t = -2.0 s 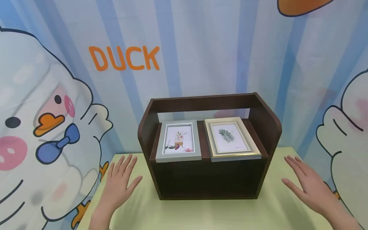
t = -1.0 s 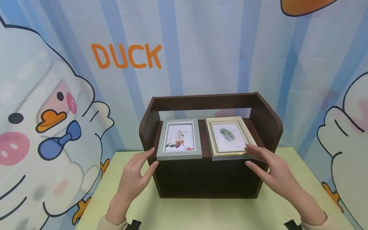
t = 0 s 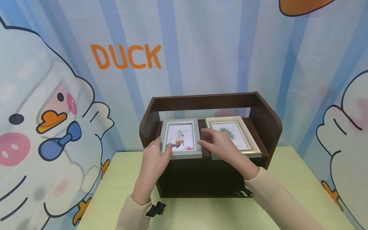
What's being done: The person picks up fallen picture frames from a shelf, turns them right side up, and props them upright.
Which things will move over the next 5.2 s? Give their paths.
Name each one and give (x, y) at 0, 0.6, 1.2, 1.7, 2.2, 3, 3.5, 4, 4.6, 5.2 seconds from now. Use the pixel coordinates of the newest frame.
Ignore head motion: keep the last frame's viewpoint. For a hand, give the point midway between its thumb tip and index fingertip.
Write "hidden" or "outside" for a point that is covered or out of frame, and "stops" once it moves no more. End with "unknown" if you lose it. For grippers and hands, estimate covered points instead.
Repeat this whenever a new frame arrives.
gray picture frame with flower print: (180, 137) (180, 138) (181, 137) (181, 133) (180, 125) (180, 122) stops
left hand: (168, 139) (165, 135) (165, 135) (164, 132) (162, 128) (163, 125) (163, 126) (163, 128) (165, 130) (167, 131)
right hand: (198, 135) (195, 135) (197, 135) (198, 133) (198, 126) (199, 124) (199, 123) (199, 124) (199, 121) (201, 116)

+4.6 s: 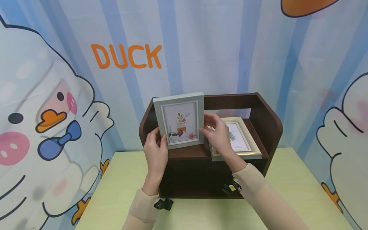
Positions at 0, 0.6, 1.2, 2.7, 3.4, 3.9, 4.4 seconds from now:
gray picture frame with flower print: (181, 122) (181, 121) (181, 120) (184, 118) (185, 118) (188, 119) (190, 118)
left hand: (165, 130) (166, 131) (169, 133) (178, 134) (180, 135) (186, 136) (190, 137)
right hand: (199, 121) (201, 116) (201, 111) (190, 103) (181, 103) (185, 104) (189, 105)

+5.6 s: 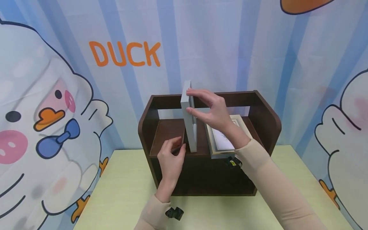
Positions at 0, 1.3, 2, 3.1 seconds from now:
gray picture frame with flower print: (189, 117) (182, 118) stops
left hand: (183, 139) (166, 136) (165, 134) (180, 124)

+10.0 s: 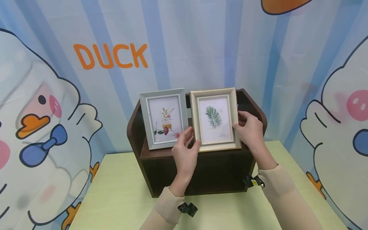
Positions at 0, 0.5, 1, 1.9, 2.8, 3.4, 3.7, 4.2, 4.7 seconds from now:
gold picture frame with leaf print: (215, 120) (215, 118) (216, 117) (216, 117) (216, 114) (218, 112) (218, 112) stops
left hand: (195, 132) (194, 129) (193, 126) (195, 125) (199, 128) (203, 129) (206, 128) (209, 129) (212, 129)
right hand: (232, 117) (232, 115) (232, 114) (231, 113) (230, 107) (229, 100) (226, 98) (220, 97) (215, 99)

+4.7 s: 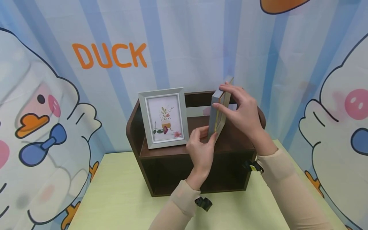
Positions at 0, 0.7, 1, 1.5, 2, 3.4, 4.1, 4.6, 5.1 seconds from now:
left hand: (211, 128) (216, 130) (219, 130) (221, 131) (218, 134) (199, 130) (196, 132) (200, 127) (215, 122)
right hand: (214, 98) (215, 98) (217, 98) (221, 98) (222, 97) (214, 99) (205, 101) (212, 96) (216, 98)

